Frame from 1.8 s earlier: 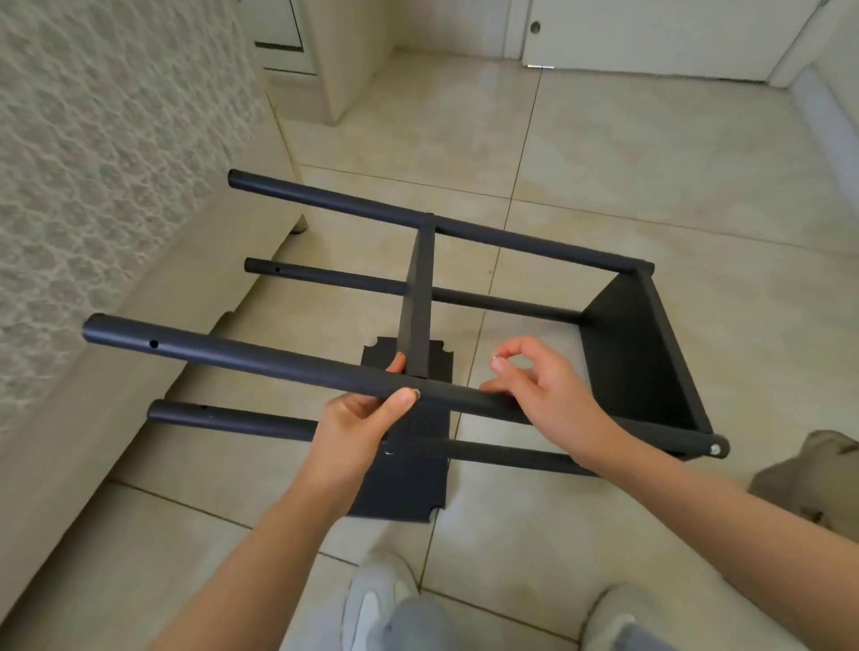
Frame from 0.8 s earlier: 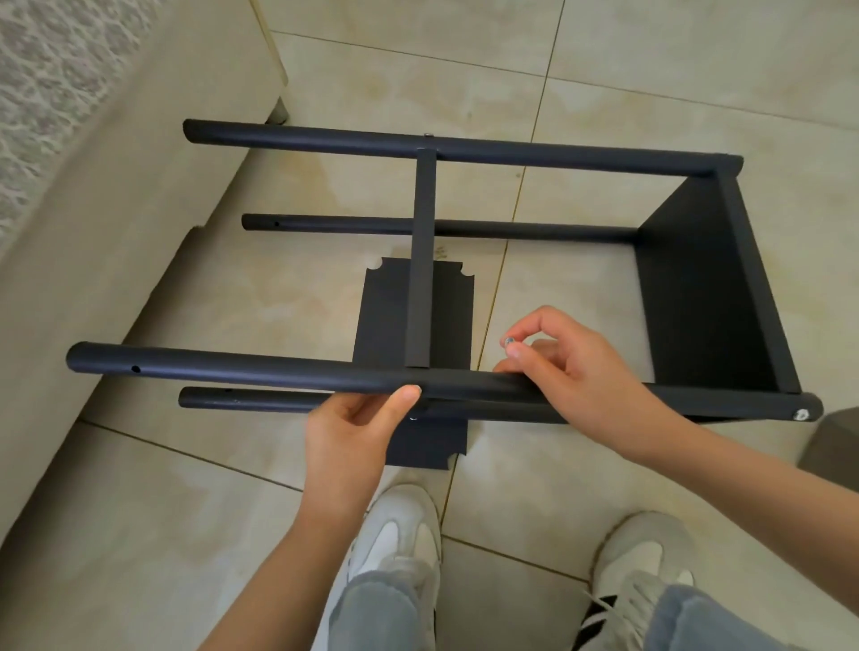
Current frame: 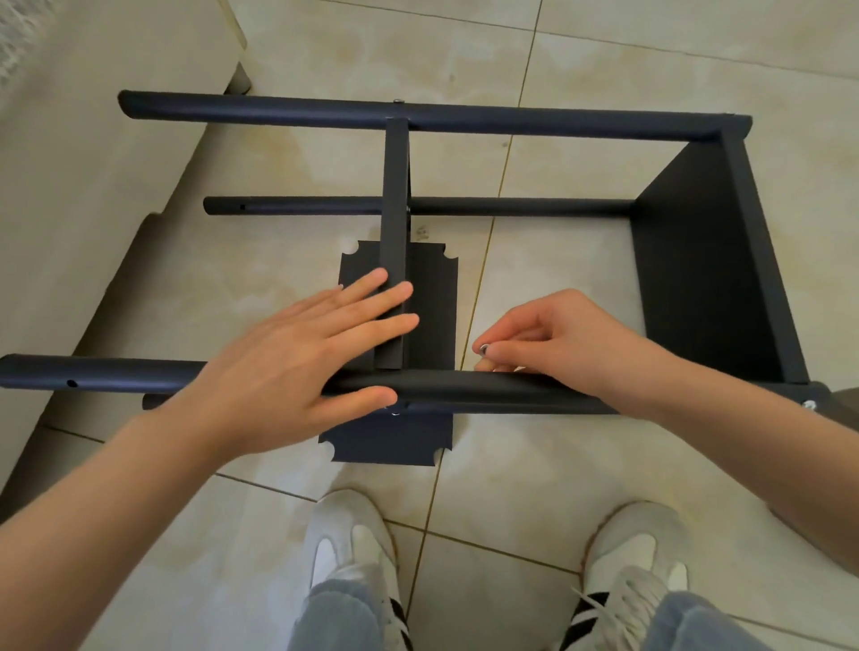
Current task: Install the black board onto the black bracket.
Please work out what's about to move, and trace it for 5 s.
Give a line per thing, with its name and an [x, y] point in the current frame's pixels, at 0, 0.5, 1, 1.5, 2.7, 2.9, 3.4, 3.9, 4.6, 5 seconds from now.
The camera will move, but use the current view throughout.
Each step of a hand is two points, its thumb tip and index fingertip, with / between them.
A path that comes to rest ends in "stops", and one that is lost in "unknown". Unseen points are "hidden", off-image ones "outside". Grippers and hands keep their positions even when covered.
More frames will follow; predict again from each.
right hand: [480, 349]/[471, 347] [411, 356]/[404, 362] [397, 361]/[388, 362] [398, 362]/[385, 371] [392, 371]/[384, 387] [395, 371]/[385, 381] stops

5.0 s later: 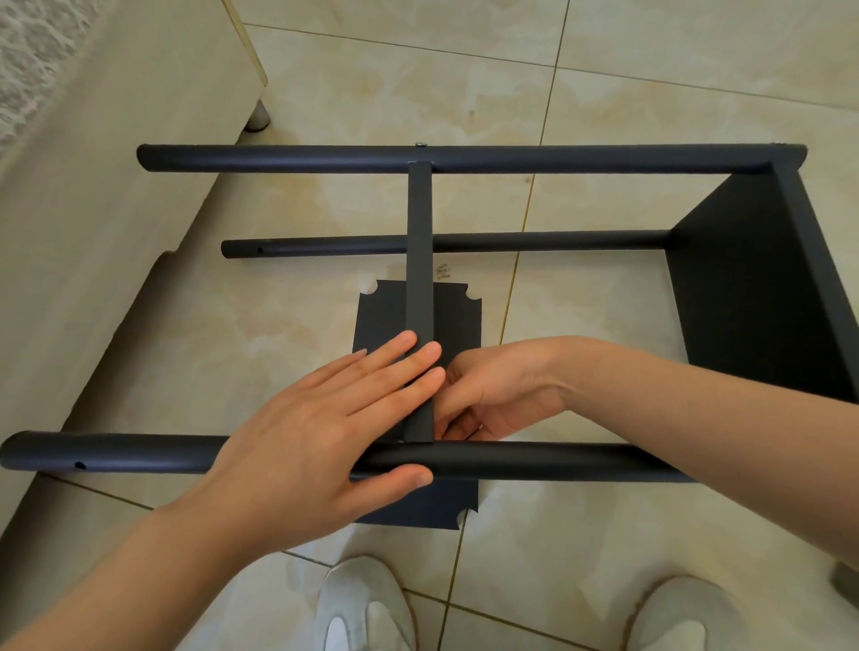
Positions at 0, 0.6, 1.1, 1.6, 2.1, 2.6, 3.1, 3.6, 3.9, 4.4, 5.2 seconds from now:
black four-pole shelf frame: [420, 298] [422, 298] [421, 299] [419, 299] [420, 299] [422, 300] [422, 300] [422, 299] [423, 299] [425, 302] [425, 320]
left hand: [432, 466]/[437, 366] [433, 467]/[439, 368] [432, 466]/[437, 367] [430, 466]/[439, 367] [434, 465]/[440, 365] [433, 465]/[441, 366] [434, 465]/[442, 365] [434, 465]/[440, 366] [435, 465]/[440, 366] [439, 467]/[449, 361] [362, 510]/[372, 499]
right hand: [421, 430]/[406, 441] [428, 430]/[418, 442] [431, 433]/[415, 444] [421, 431]/[406, 444] [425, 432]/[410, 447] [428, 434]/[416, 446] [428, 431]/[418, 443] [426, 435]/[419, 450] [429, 436]/[429, 447] [439, 434]/[427, 447] [494, 473]/[462, 430]

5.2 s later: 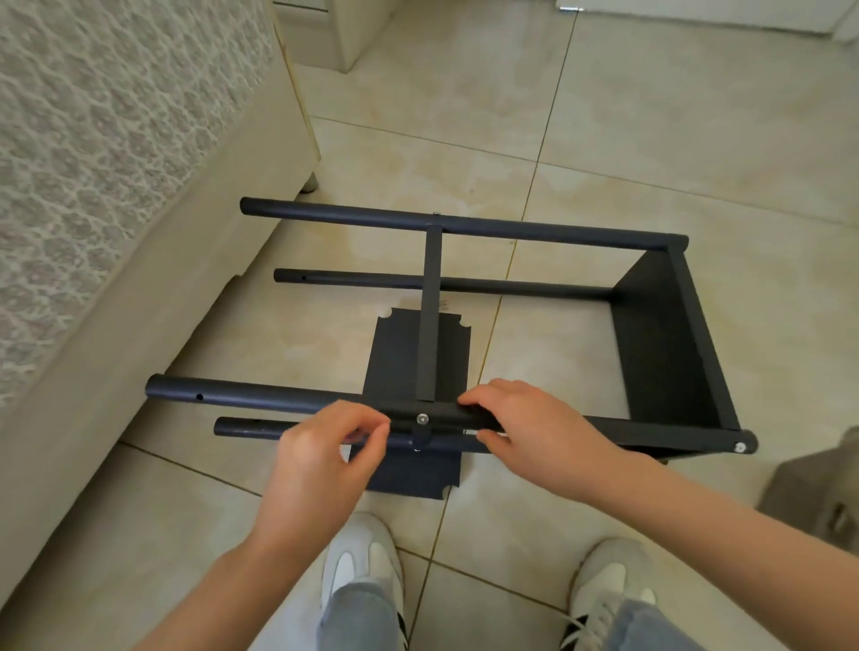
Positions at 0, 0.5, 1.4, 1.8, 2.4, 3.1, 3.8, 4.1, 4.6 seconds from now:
black four-pole shelf frame: [429, 322] [428, 324] [440, 300] [507, 247] [689, 224] outside [772, 308] [766, 295] [820, 258]
left hand: [382, 436]/[389, 427] [346, 396]/[350, 395] [353, 330]/[343, 314] [482, 202]/[462, 182] outside outside unknown
right hand: [469, 427]/[450, 398] [482, 420]/[458, 395] [519, 377]/[502, 356] [612, 351]/[606, 322] [709, 455]/[732, 411] outside outside outside outside

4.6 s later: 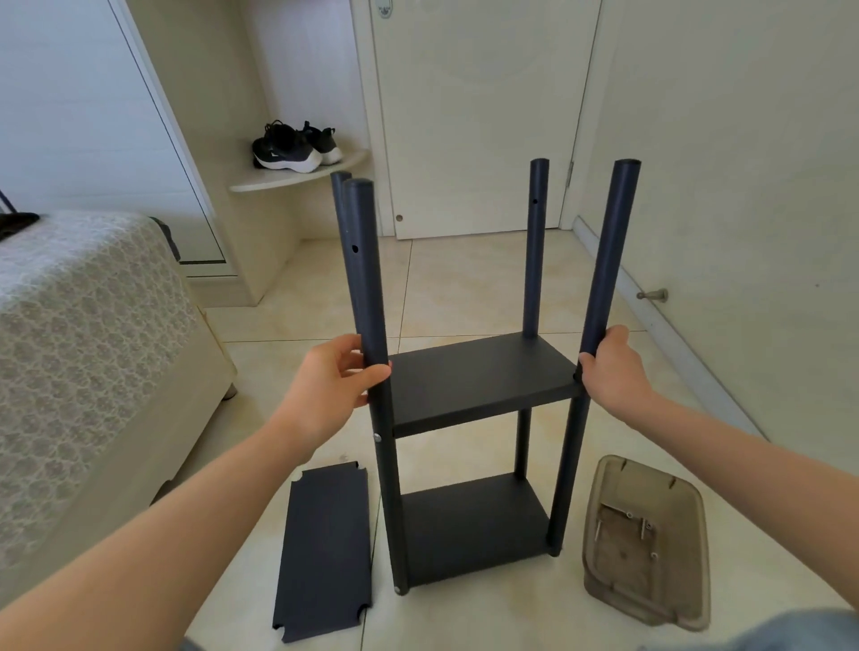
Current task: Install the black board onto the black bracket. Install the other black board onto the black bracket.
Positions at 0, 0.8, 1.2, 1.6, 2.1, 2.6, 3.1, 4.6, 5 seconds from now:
black four-pole shelf frame: [476, 378] [477, 381] [474, 396] [476, 403] stops
black board with notched corners: [325, 546] [325, 546] [325, 546] [325, 546] [325, 546] [325, 546] [325, 546] [281, 514] [234, 466]
left hand: [383, 361]/[380, 339] [374, 366]/[367, 342] [373, 395]/[371, 371] [373, 409]/[369, 386] [363, 407]/[359, 393] [294, 466]/[295, 468] [230, 545]/[235, 545] [248, 537]/[245, 544] [176, 482]/[183, 484]
right hand: [586, 353]/[597, 341] [583, 373]/[597, 357] [588, 396]/[606, 370] [587, 412]/[604, 380] [593, 406]/[610, 398] [505, 509]/[519, 531] [384, 572]/[391, 579] [309, 532]/[311, 537] [262, 474]/[272, 468]

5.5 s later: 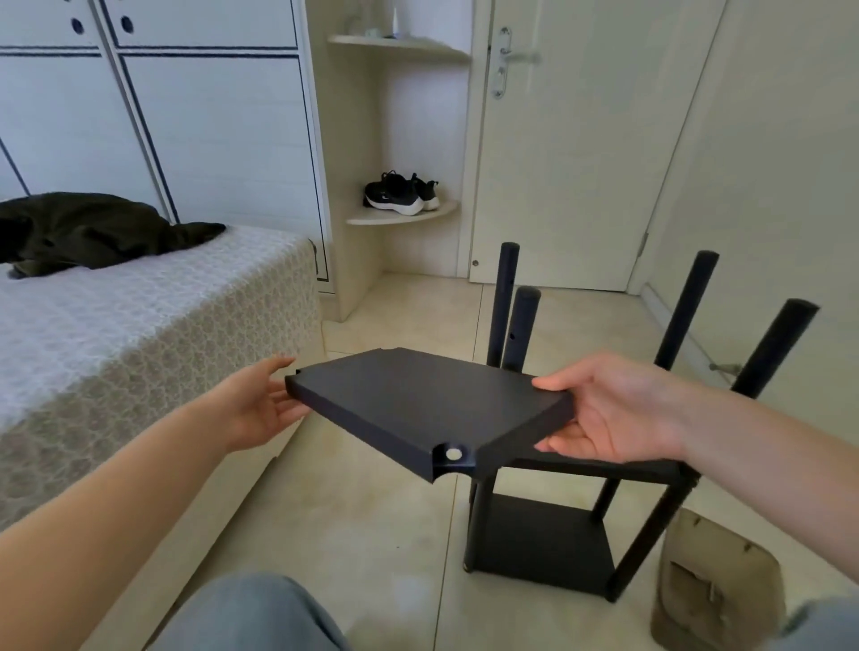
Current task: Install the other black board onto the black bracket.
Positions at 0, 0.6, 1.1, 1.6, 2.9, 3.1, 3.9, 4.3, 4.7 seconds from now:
black board with notched corners: [427, 399] [509, 329] [591, 260] [632, 249] [619, 270] stops
left hand: [299, 358]/[314, 384] [367, 298]/[369, 321] [449, 232]/[449, 251] [519, 217]/[511, 236] [517, 236]/[506, 257] [515, 239]/[508, 256] [516, 234]/[513, 253] stops
right hand: [529, 393]/[514, 404] [678, 301]/[637, 326] [774, 239]/[746, 253] [769, 242]/[771, 255] [735, 253]/[749, 267] [737, 252]/[748, 269] [741, 247]/[749, 263] [737, 246]/[743, 261] [730, 251]/[733, 267]

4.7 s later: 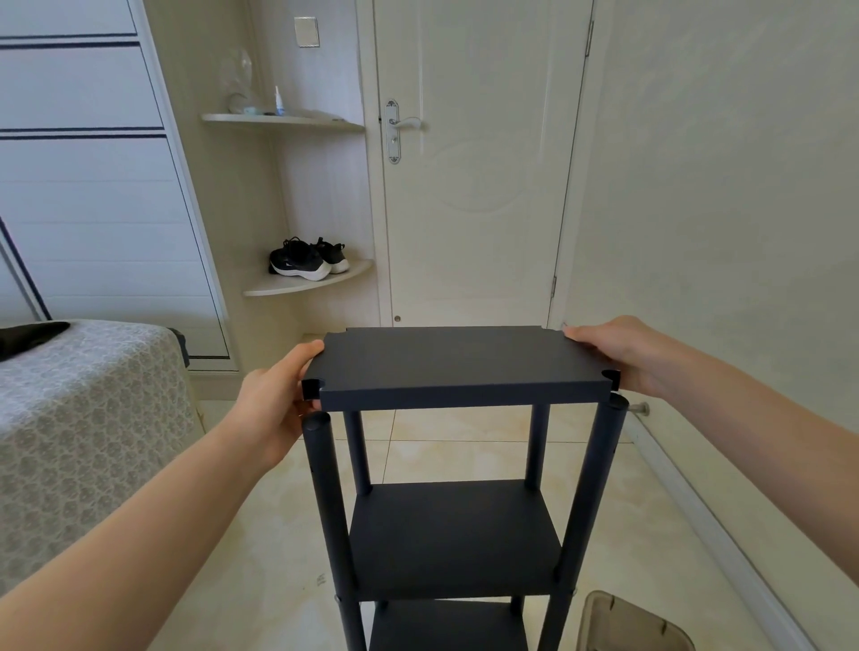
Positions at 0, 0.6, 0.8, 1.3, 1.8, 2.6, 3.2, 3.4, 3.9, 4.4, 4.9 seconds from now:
black four-pole shelf frame: [451, 536] [451, 536] [451, 536] [451, 536] [451, 536] [451, 536] [451, 536] [451, 536] [451, 536] [450, 521] [437, 494]
black board with notched corners: [456, 362] [460, 367] [461, 368] [460, 372] [458, 389] [456, 394] [455, 392] [455, 394] [455, 408] [448, 397] [420, 375]
left hand: [324, 343]/[330, 360] [329, 351]/[336, 369] [329, 353]/[340, 368] [330, 356]/[341, 378] [330, 376]/[338, 397] [338, 378]/[343, 404] [337, 373]/[339, 399] [337, 374]/[337, 399] [337, 387]/[342, 414] [331, 385]/[339, 417] [326, 399]/[331, 439]
right hand: [561, 336]/[570, 349] [566, 337]/[566, 348] [570, 334]/[567, 348] [563, 342]/[559, 358] [559, 357]/[559, 374] [556, 362]/[553, 379] [559, 364]/[549, 383] [560, 366]/[548, 385] [556, 375]/[547, 394] [555, 364]/[550, 379] [578, 384]/[567, 384]

